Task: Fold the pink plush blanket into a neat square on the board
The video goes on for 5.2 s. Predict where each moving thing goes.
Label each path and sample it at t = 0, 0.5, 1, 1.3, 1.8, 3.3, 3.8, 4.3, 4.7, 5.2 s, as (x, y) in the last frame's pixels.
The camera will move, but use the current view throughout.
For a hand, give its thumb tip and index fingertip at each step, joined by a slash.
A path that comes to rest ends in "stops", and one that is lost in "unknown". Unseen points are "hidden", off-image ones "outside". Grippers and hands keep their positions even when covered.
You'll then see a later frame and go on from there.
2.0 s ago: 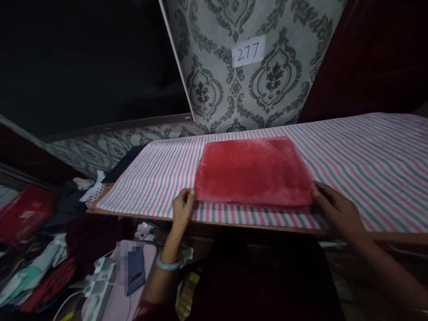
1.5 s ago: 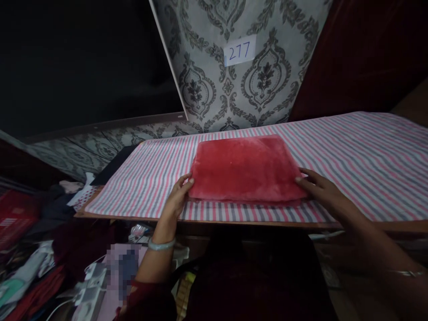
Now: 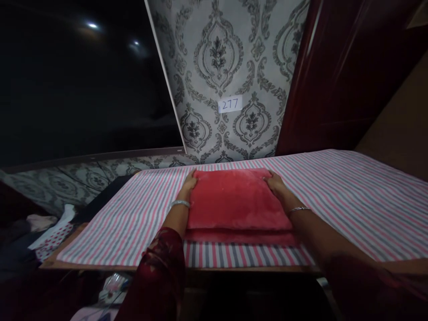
left hand: (202, 177)/(197, 168) (199, 184)/(192, 174) (200, 209)/(191, 195) (189, 217)/(188, 212) (193, 227)/(186, 236) (184, 238)/(180, 245) unknown
right hand: (259, 175)/(263, 167) (267, 182)/(266, 174) (278, 209)/(278, 194) (293, 213)/(287, 206) (293, 233)/(293, 232) (308, 244)/(300, 241) (281, 193)/(277, 198) (261, 174)/(262, 175) (267, 178)/(268, 178) (268, 179)/(269, 178)

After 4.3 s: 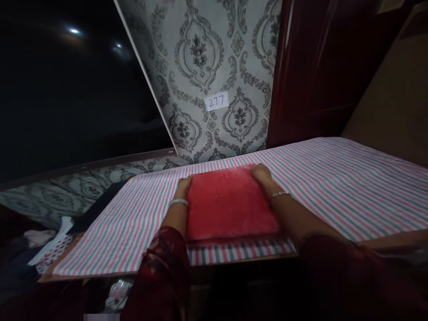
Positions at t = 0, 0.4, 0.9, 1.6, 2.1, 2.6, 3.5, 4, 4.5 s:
left hand: (194, 175)/(192, 180) (186, 181)/(190, 186) (186, 181)/(189, 186) (196, 207)/(193, 206) (190, 216)/(188, 215) (187, 237)/(185, 230) (175, 219)/(186, 222) (192, 188)/(193, 191) (193, 176)/(192, 180)
right hand: (252, 168)/(254, 169) (258, 171)/(260, 171) (259, 172)/(261, 171) (272, 212)/(266, 197) (282, 216)/(279, 201) (290, 232)/(287, 219) (287, 214)/(279, 214) (258, 179)/(258, 183) (249, 168)/(249, 169)

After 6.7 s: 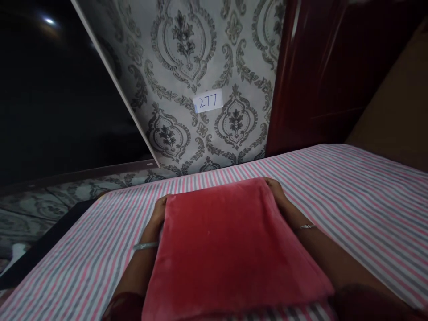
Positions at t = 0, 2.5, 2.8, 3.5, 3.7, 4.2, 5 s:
pink plush blanket: (226, 245) (239, 235) (239, 235) (234, 244) (231, 243) hidden (230, 264)
left hand: (178, 198)/(175, 202) (228, 275)/(216, 244) (182, 282)/(174, 258) outside/(172, 282) (159, 316)/(175, 275) (66, 248)/(82, 220) (208, 213)/(202, 198)

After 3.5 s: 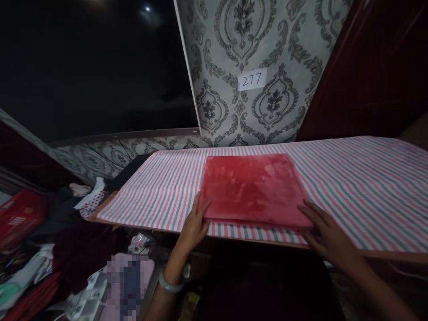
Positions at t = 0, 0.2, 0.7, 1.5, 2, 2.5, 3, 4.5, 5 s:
pink plush blanket: (254, 189) (252, 188) (282, 166) (251, 195) (251, 195) (251, 195) (251, 195) (256, 193) (258, 200)
left hand: (206, 221)/(210, 201) (199, 217)/(211, 200) (187, 145)/(188, 139) (237, 169)/(232, 160) (234, 173)/(229, 164) (231, 172)/(226, 164) (225, 171)/(225, 167) (202, 216)/(198, 222) (204, 217)/(203, 223)
right hand: (303, 228)/(299, 206) (306, 221)/(297, 202) (391, 128)/(386, 102) (254, 167)/(252, 157) (255, 171)/(257, 162) (278, 167)/(280, 161) (286, 200)/(283, 188) (327, 228)/(332, 232) (317, 230)/(321, 234)

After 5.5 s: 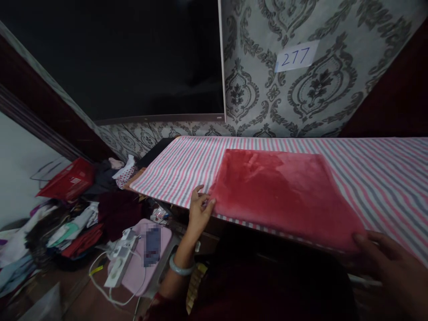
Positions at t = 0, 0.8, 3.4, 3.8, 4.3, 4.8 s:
pink plush blanket: (278, 192) (270, 185) (266, 187) (275, 185) stops
left hand: (216, 198)/(214, 202) (215, 191)/(211, 194) (229, 146)/(227, 151) (220, 186)/(218, 187) (218, 201)/(218, 199) (215, 190)/(214, 196)

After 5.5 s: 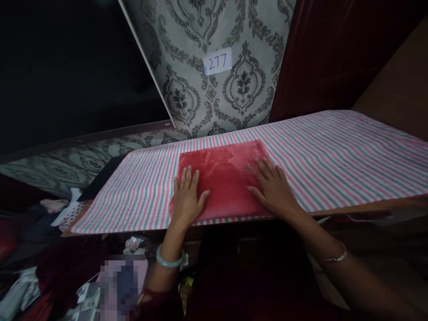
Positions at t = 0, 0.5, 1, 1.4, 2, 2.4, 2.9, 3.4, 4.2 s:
pink plush blanket: (226, 179) (226, 179) (226, 179) (226, 179) (226, 179) (226, 179) (226, 179) (225, 184) (219, 146)
left hand: (204, 190)/(196, 173) (203, 193)/(194, 180) (200, 170)/(193, 158) (204, 162)/(197, 156) (201, 162)/(196, 156) (191, 164)/(183, 160) (177, 177)/(179, 174) (180, 205)/(181, 183) (155, 138)/(158, 145)
right hand: (250, 186)/(250, 167) (250, 188)/(248, 174) (238, 164)/(238, 152) (235, 153)/(238, 149) (238, 153)/(240, 148) (243, 152)/(249, 145) (270, 165)/(269, 157) (276, 195)/(271, 170) (284, 120)/(277, 123)

